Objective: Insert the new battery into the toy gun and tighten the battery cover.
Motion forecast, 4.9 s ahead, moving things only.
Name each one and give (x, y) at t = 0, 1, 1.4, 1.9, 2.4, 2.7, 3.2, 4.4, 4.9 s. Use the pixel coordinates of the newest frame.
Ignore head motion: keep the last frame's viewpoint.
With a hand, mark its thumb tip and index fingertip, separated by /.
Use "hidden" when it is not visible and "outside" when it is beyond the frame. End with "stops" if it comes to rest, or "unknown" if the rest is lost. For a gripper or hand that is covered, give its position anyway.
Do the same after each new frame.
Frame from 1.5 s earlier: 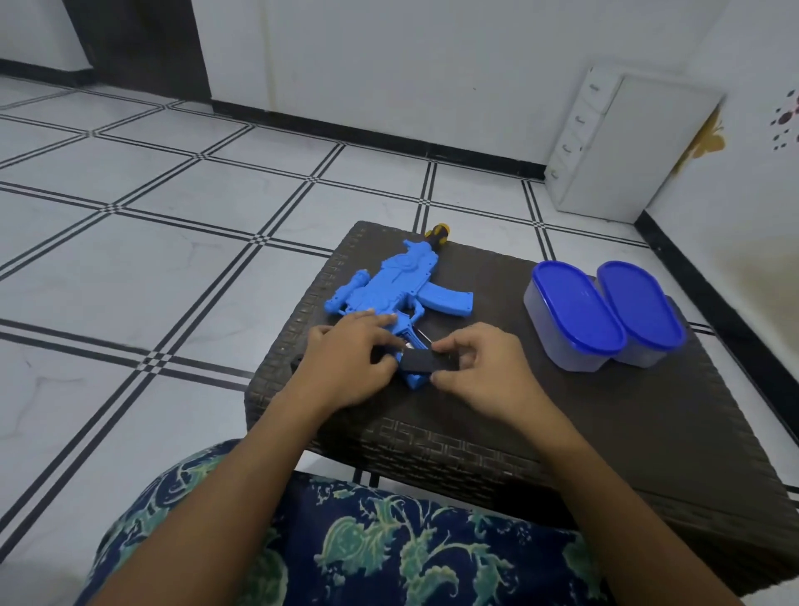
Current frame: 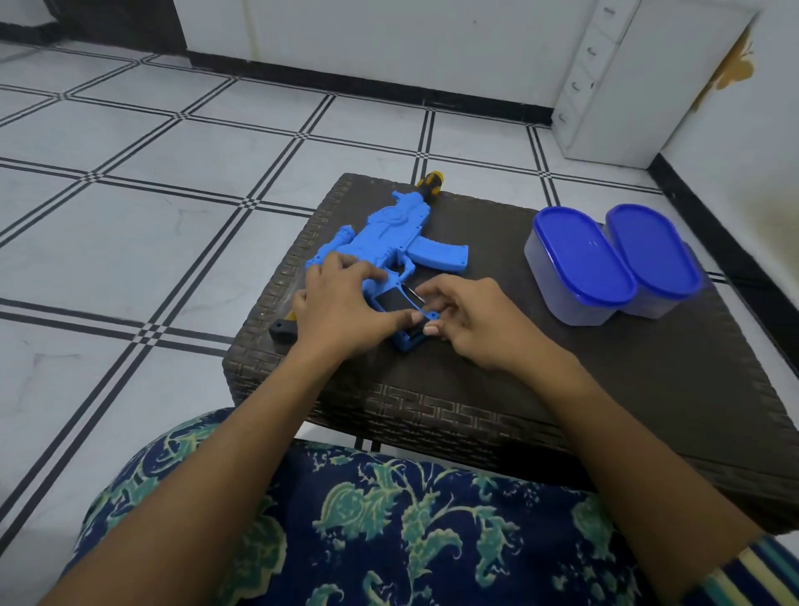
green-handled screwdriver: (417, 299) (417, 299) (417, 299) (417, 299) (417, 299) (417, 299) (417, 299) (417, 299) (465, 287)
tiny screw: hidden hidden (450, 311) (448, 298) (447, 286) (421, 319) (417, 325) (411, 312) hidden
left hand: (420, 309)/(387, 275) (426, 337)/(387, 276) (415, 315)/(383, 282) (415, 313)/(384, 283) (409, 303)/(386, 284) (408, 304)/(385, 284) (408, 304)/(381, 248) (406, 304)/(387, 258) (405, 304)/(387, 258)
right hand: (428, 327)/(416, 290) (432, 326)/(431, 304) (439, 340)/(466, 315) (442, 309)/(443, 307) (445, 285)/(442, 295) (420, 317)/(420, 328) (416, 320)/(413, 326) (408, 303)/(433, 302) (469, 288)/(474, 279)

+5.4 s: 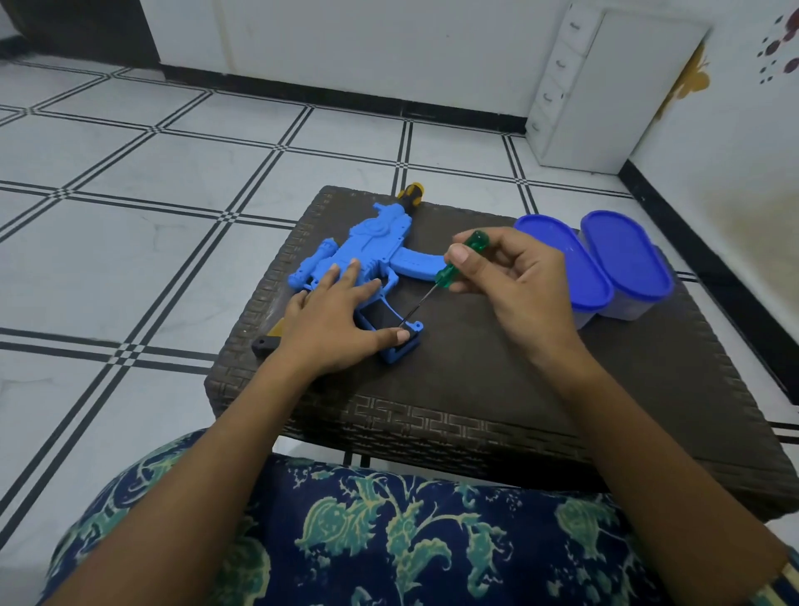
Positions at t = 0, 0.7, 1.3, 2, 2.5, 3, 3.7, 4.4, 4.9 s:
green-handled screwdriver: (446, 275) (456, 279) (447, 286) (453, 297) (466, 299) (476, 302) (478, 311) (455, 298) (437, 284)
left hand: (408, 328)/(382, 274) (399, 327)/(383, 274) (409, 339)/(384, 276) (407, 339)/(384, 276) (406, 338)/(384, 276) (406, 339)/(384, 276) (408, 341)/(400, 293) stops
right hand: (456, 251)/(455, 241) (461, 250)/(470, 225) (446, 254)/(448, 229) (439, 270)/(454, 286) (452, 269)/(470, 286) (451, 309)/(468, 298) (454, 320)/(462, 298) (447, 291)/(446, 280) (429, 277)/(431, 262)

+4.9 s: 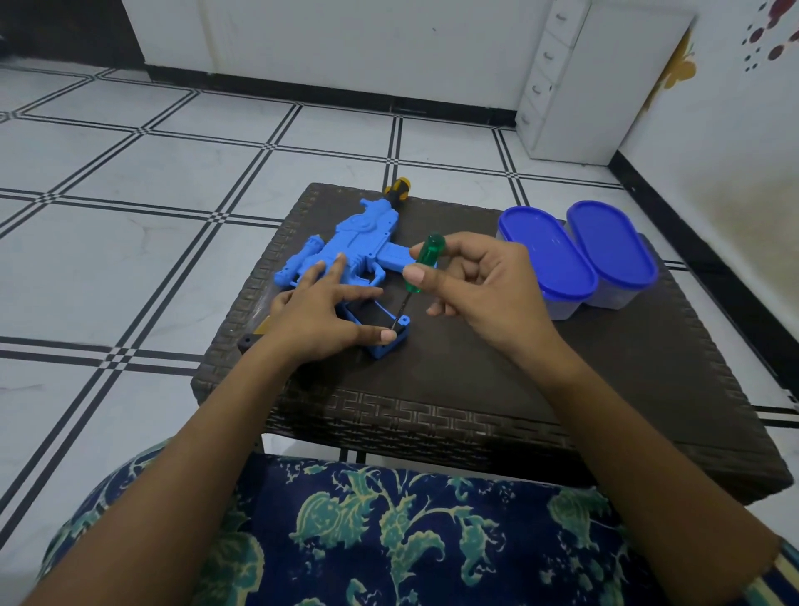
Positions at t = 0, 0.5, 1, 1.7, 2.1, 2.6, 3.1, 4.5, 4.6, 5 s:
green-handled screwdriver: (417, 277) (411, 264) (417, 273) (420, 266) (422, 260) (433, 264) (420, 280) (413, 276) (415, 269) (423, 266)
right hand: (410, 270)/(412, 255) (406, 266)/(412, 206) (413, 260)/(419, 217) (425, 261)/(410, 223) (420, 259)/(409, 236) (426, 265)/(411, 234) (412, 263)/(406, 232) (418, 279)/(394, 230) (412, 273)/(394, 228) (410, 273)/(400, 230)

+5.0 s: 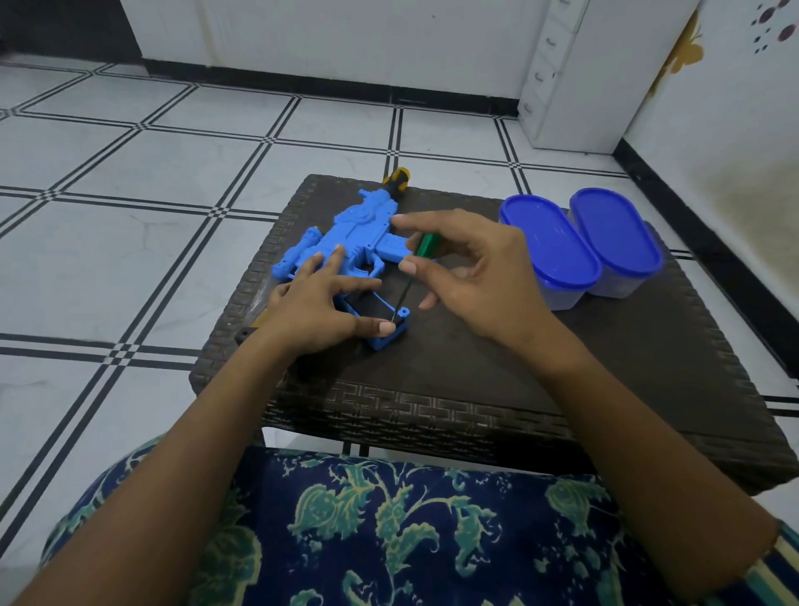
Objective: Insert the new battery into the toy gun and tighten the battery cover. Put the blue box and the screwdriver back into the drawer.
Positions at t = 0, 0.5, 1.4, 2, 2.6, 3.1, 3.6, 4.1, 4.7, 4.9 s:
green-handled screwdriver: (421, 255) (471, 231) (436, 305) (447, 313) (479, 266) (489, 279) (481, 255) (497, 260) (507, 156) (505, 84)
oval box with blue lid: (553, 247) (553, 247) (553, 247) (553, 247) (589, 241) (604, 240) (571, 259) (591, 261) (584, 130) (597, 17)
oval box with blue lid: (617, 240) (617, 240) (617, 240) (617, 240) (617, 240) (617, 240) (614, 237) (602, 247) (616, 213) (608, 171)
left hand: (393, 329)/(385, 280) (389, 329)/(386, 280) (370, 315)/(379, 275) (414, 259)/(416, 251) (490, 306)/(471, 291) (490, 263)/(499, 266) (525, 251)/(498, 264) (533, 248)/(510, 265) (535, 163)/(523, 176) (531, 102)/(517, 113)
right hand: (409, 263)/(398, 218) (469, 211)/(477, 162) (441, 316)/(435, 282) (498, 265)/(506, 252) (536, 286)/(571, 261) (542, 284)/(572, 288) (664, 229)/(664, 248) (649, 270)/(648, 278) (641, 237)/(660, 233) (636, 175)/(649, 150)

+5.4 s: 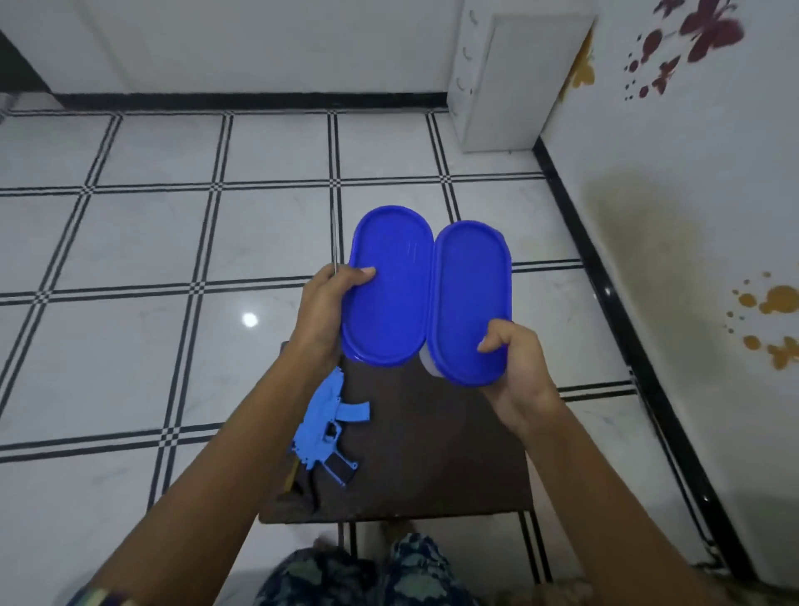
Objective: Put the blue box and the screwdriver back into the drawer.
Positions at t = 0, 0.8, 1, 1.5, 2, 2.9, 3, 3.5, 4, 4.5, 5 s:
green-handled screwdriver: (336, 262) outside outside outside outside outside outside outside outside outside outside
oval box with blue lid: (388, 286) outside outside outside outside outside outside outside outside outside (453, 5)
oval box with blue lid: (471, 304) outside outside (91, 2) outside outside outside outside (451, 20) outside (457, 18)
white drawer with metal handle: (476, 19) (476, 19) (476, 19) (476, 19) (476, 19) (476, 19) (476, 19) (476, 19) (473, 18) outside (441, 14)
left hand: (375, 272)/(363, 281) outside outside outside outside outside outside outside outside outside outside/(457, 6)
right hand: (474, 348)/(466, 329) outside outside outside outside outside outside outside (451, 5)/(469, 21) outside (465, 13)/(458, 22)

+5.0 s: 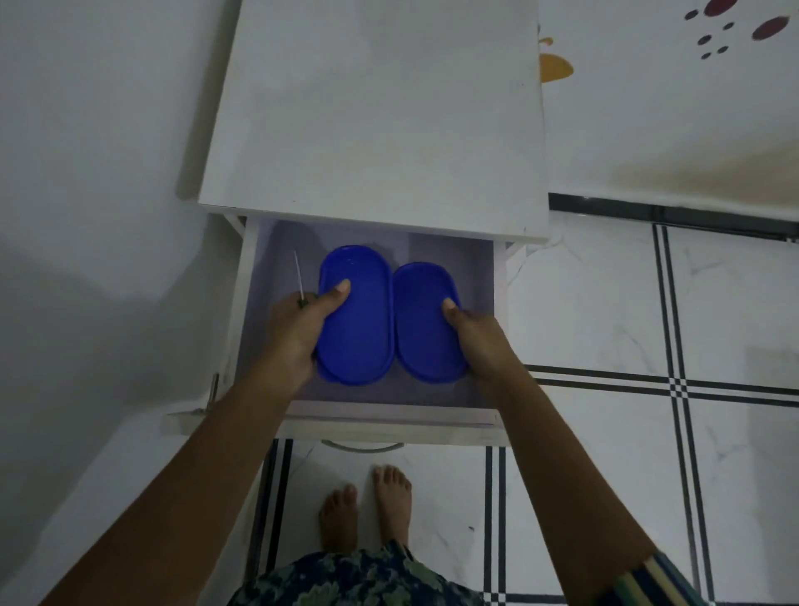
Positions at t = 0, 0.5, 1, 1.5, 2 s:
green-handled screwdriver: (302, 297) (285, 299) (315, 365) hidden hidden
oval box with blue lid: (356, 315) (347, 329) (347, 329) (347, 329) hidden
white drawer with metal handle: (368, 362) (368, 362) (365, 364) (372, 295) (377, 245)
left hand: (352, 280)/(351, 301) (293, 303)/(306, 339) (308, 360)/(294, 359) (351, 279)/(315, 229) (355, 234)/(345, 190)
right hand: (444, 299)/(434, 323) (451, 329)/(451, 333) (415, 384)/(440, 361) (400, 285)/(450, 239) (402, 237)/(435, 196)

